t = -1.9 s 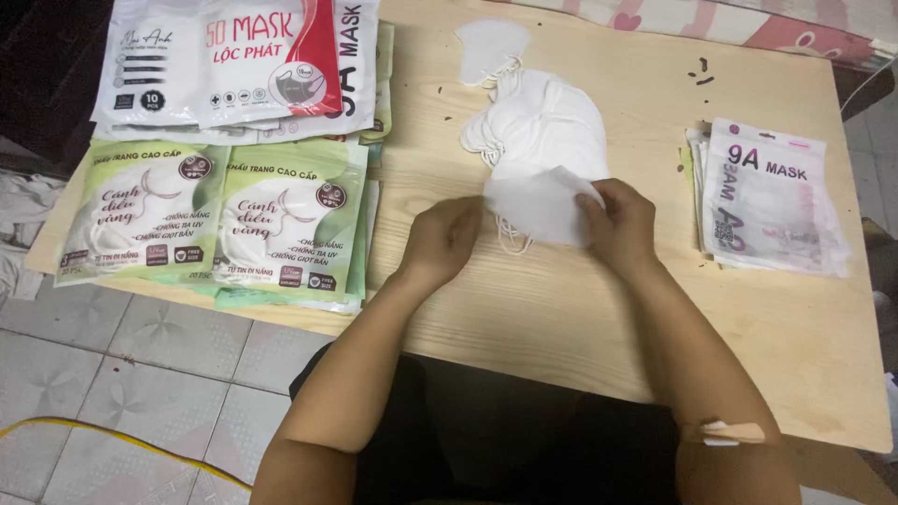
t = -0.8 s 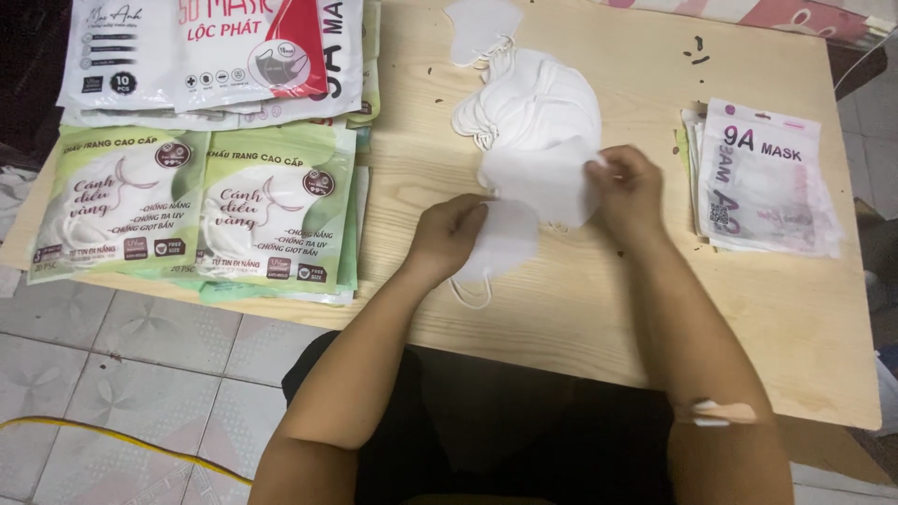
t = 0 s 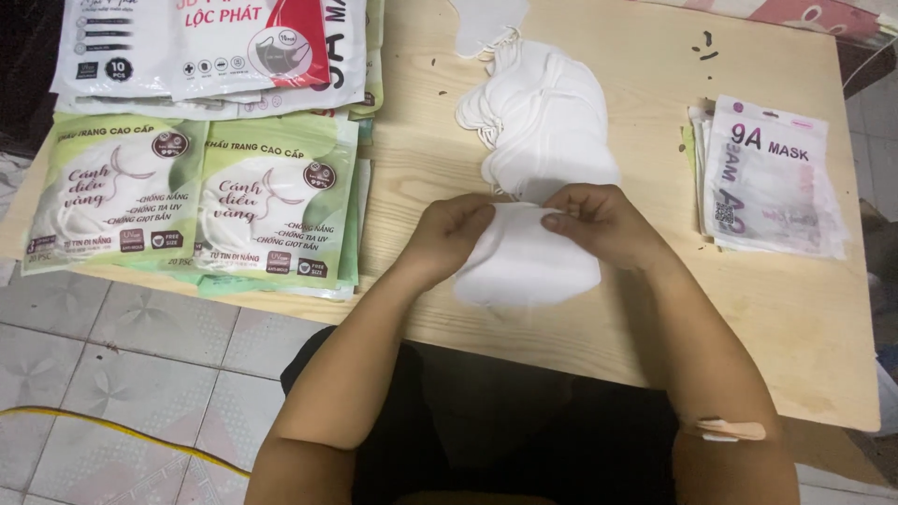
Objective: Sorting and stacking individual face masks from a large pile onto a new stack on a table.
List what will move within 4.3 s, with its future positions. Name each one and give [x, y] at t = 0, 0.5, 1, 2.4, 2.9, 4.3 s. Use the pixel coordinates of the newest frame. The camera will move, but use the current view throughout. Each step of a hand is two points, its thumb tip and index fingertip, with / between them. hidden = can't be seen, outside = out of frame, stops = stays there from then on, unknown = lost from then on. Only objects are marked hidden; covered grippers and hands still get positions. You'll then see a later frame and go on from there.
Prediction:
stack of white face masks: [488, 260] [506, 259] [504, 254] [493, 252] [517, 255] [545, 316]
white face mask: hidden hidden [553, 173] [560, 271] [529, 252] hidden
left hand: [492, 203]/[507, 201] [503, 217]/[515, 210] [496, 214]/[505, 210] [497, 205]/[507, 200] [499, 208]/[508, 202] [556, 287]/[566, 290]
right hand: [550, 223]/[545, 215] [532, 223]/[528, 217] [570, 184]/[606, 135] [600, 220]/[603, 197] [566, 221]/[566, 210] [530, 120]/[545, 91]

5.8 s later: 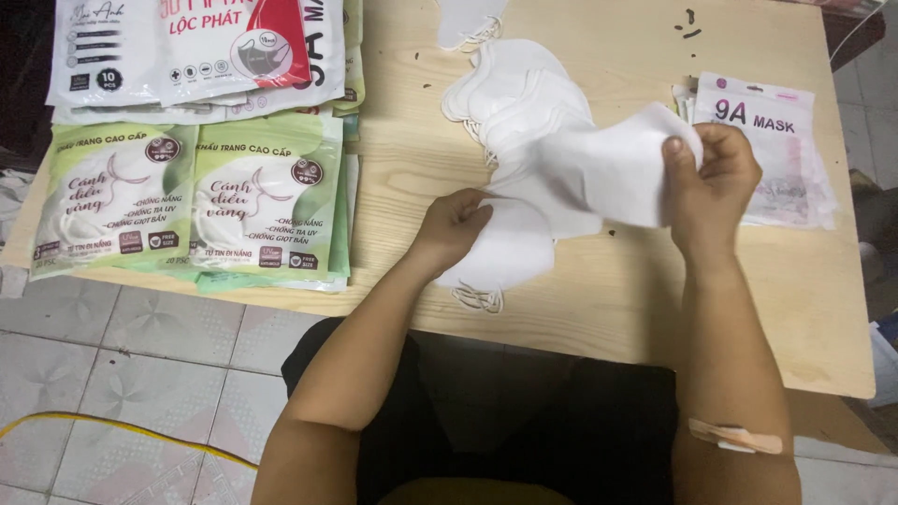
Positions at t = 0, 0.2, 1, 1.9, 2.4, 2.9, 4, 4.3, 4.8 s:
white face mask: [617, 168] [560, 238] [511, 244] hidden hidden hidden hidden hidden hidden
white face mask: hidden hidden hidden [563, 190] [563, 186] [600, 166] [546, 225] [526, 241] hidden
left hand: [487, 209]/[497, 209] [496, 207]/[499, 201] [506, 207]/[510, 200] [480, 209]/[500, 193] [479, 210]/[498, 193] [479, 211]/[495, 194] [496, 201]/[503, 212] stops
right hand: [676, 139]/[692, 137] [578, 197]/[584, 180] [524, 217]/[540, 190] [578, 196]/[600, 169] [598, 179]/[606, 169] [654, 144]/[678, 136] [582, 194]/[588, 178] [559, 210]/[561, 196] [584, 182]/[596, 162]

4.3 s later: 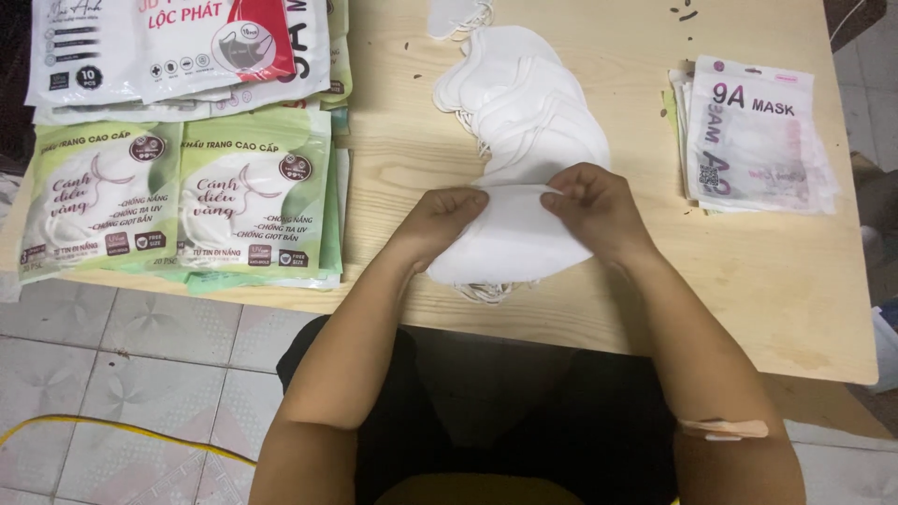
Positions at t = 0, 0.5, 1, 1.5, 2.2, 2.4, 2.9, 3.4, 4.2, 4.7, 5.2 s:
white face mask: hidden [543, 173] [549, 172] [613, 138] [508, 239] hidden hidden hidden hidden hidden hidden
white face mask: hidden hidden hidden hidden hidden hidden [547, 170] [550, 171] [583, 141] [515, 230] hidden
right hand: [548, 202]/[550, 187] [573, 173]/[584, 152] [582, 168]/[590, 155] [670, 131]/[679, 131] [530, 203]/[534, 193] [542, 184]/[544, 176] [574, 182]/[595, 149] [591, 168]/[594, 156] [641, 129]/[655, 129] [533, 201]/[539, 188] [564, 180]/[589, 147]

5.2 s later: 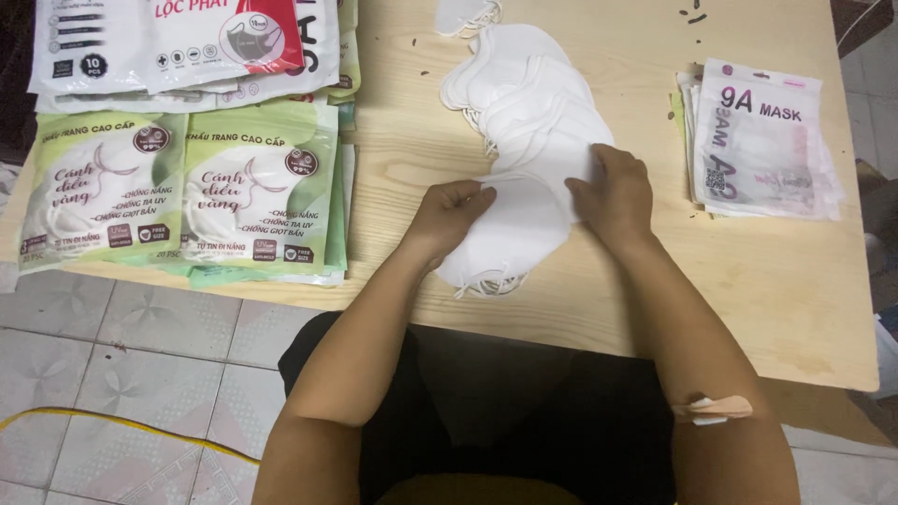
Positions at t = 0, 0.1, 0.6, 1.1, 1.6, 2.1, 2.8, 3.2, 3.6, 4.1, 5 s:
white face mask: [558, 163] [558, 163] [558, 163] [557, 165] [612, 137] [520, 232] hidden hidden hidden hidden hidden
white face mask: hidden hidden hidden hidden hidden hidden [553, 167] [569, 166] [547, 220] [517, 237] hidden
right hand: [571, 182]/[597, 149] [574, 184]/[597, 150] [593, 163]/[600, 146] [574, 175]/[586, 157] [664, 122]/[673, 118] [539, 198]/[541, 189] [574, 178]/[596, 145] [618, 142]/[626, 144] [573, 193]/[580, 179] [529, 206]/[533, 199] [651, 126]/[662, 122]

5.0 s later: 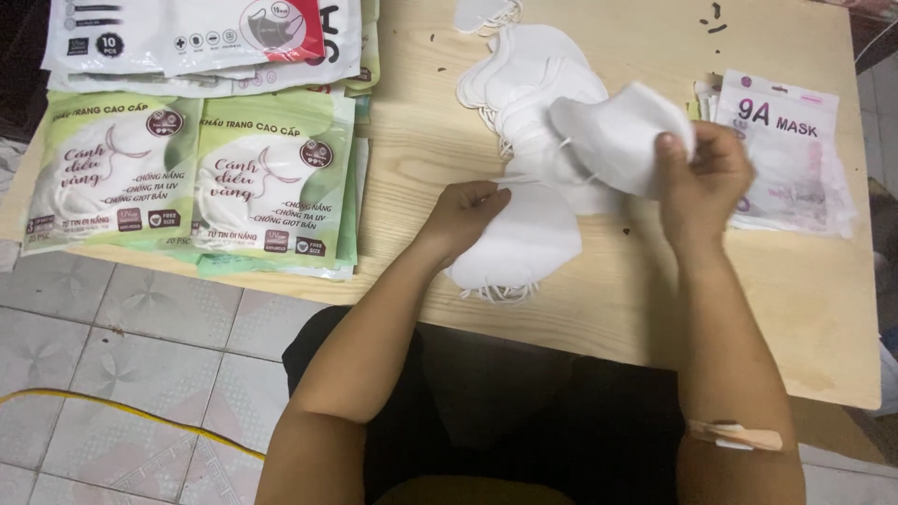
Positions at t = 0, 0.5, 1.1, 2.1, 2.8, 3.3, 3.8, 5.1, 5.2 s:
white face mask: [620, 137] [542, 229] [525, 236] hidden hidden hidden hidden hidden hidden
white face mask: hidden hidden hidden [565, 161] [615, 146] [529, 235] hidden hidden hidden
white face mask: hidden hidden hidden hidden hidden hidden [573, 158] [528, 234] [533, 234]
right hand: [670, 135]/[682, 131] [580, 200]/[582, 178] [558, 201]/[558, 188] [585, 167]/[584, 163] [661, 128]/[671, 128] [545, 207]/[545, 199] [598, 167]/[636, 136] [541, 208]/[544, 201] [570, 180]/[568, 177]

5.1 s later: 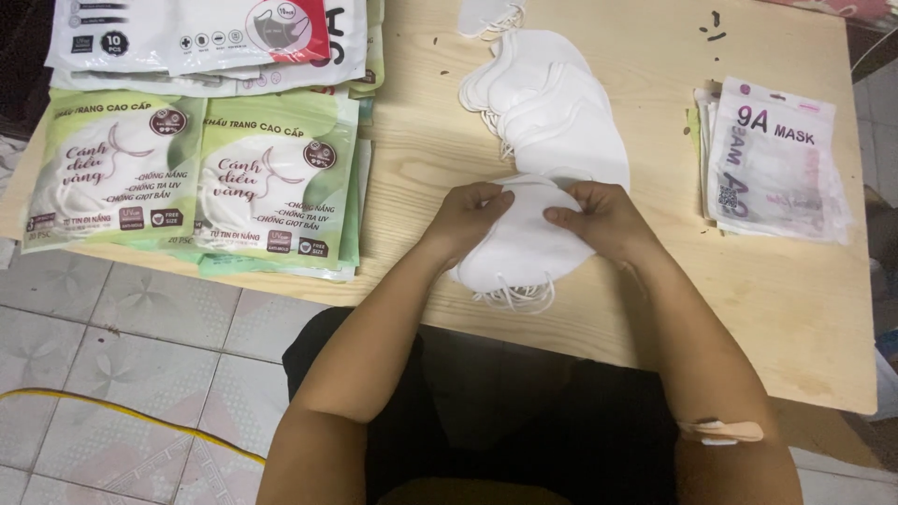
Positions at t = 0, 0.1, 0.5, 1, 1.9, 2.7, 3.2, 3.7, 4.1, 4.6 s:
white face mask: hidden hidden [564, 156] [549, 159] [599, 133] [523, 224] hidden hidden hidden hidden
white face mask: hidden hidden hidden hidden hidden hidden [555, 156] [598, 145] [536, 223] [524, 225]
left hand: [513, 193]/[514, 200] [509, 193]/[512, 198] [510, 194]/[512, 199] [508, 193]/[510, 199] [506, 202]/[512, 177] [515, 185]/[517, 177] [518, 187]/[526, 182] [513, 183]/[522, 180] [512, 174]/[522, 178] [520, 182]/[526, 180]
right hand: [541, 210]/[545, 204] [570, 183]/[568, 180] [591, 167]/[632, 137] [577, 179]/[609, 155] [660, 128]/[668, 127] [556, 194]/[566, 199] [575, 185]/[598, 162] [663, 131]/[679, 125] [562, 198]/[572, 184] [546, 208]/[554, 191]

